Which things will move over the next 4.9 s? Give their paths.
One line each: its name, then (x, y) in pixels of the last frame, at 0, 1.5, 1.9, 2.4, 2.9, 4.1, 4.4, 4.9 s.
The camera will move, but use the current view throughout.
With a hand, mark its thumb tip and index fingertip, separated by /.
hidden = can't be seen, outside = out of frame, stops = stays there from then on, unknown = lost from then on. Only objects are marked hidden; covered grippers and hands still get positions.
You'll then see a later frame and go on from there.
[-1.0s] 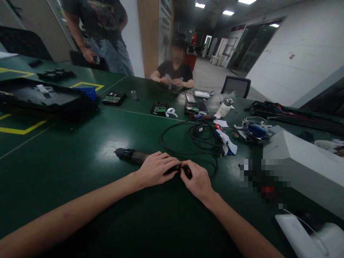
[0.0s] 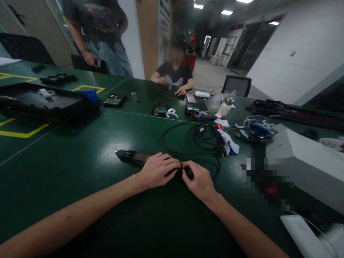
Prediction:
black electric screwdriver: (146, 160) (146, 159) (146, 159) (146, 159) (146, 160) (146, 159) (126, 160) (89, 157)
black power cable: (188, 154) (187, 154) (188, 154) (187, 154) (187, 154) (187, 155) (178, 154) hidden
left hand: (178, 171)/(181, 165) (178, 170)/(178, 164) (178, 171)/(181, 165) (178, 169)/(178, 165) (179, 170)/(180, 164) (179, 169)/(181, 164) (158, 170)/(164, 166) unknown

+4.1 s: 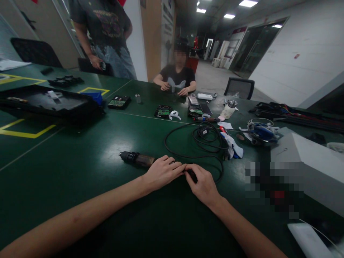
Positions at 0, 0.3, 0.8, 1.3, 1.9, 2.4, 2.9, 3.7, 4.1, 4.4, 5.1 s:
black electric screwdriver: (149, 162) (130, 162) (94, 159) (23, 152) (49, 159) (74, 163) (81, 161) (151, 161) (148, 159) (147, 165) (145, 165)
black power cable: (191, 158) (182, 158) hidden hidden (157, 147) (176, 149) (176, 149) (185, 139) (187, 149) (189, 165) (192, 160)
left hand: (182, 172)/(184, 167) (161, 173)/(167, 168) unknown
right hand: (187, 173)/(184, 170) (192, 173)/(187, 169) (193, 175)/(186, 173) (191, 177)/(185, 176) (187, 179)/(180, 178) (173, 194)/(162, 184) (179, 189)/(165, 182) (202, 168)/(199, 170) (191, 178)/(188, 179) (182, 180)/(179, 179) (192, 171)/(186, 169)

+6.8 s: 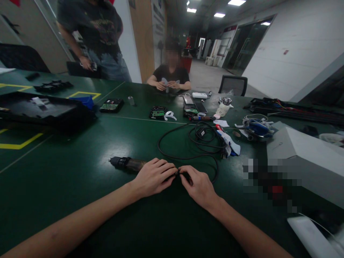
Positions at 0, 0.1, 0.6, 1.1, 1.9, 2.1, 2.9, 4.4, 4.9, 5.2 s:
left hand: (173, 177)/(177, 170) (174, 176)/(177, 170) (173, 176)/(182, 168) (174, 176)/(183, 167) stops

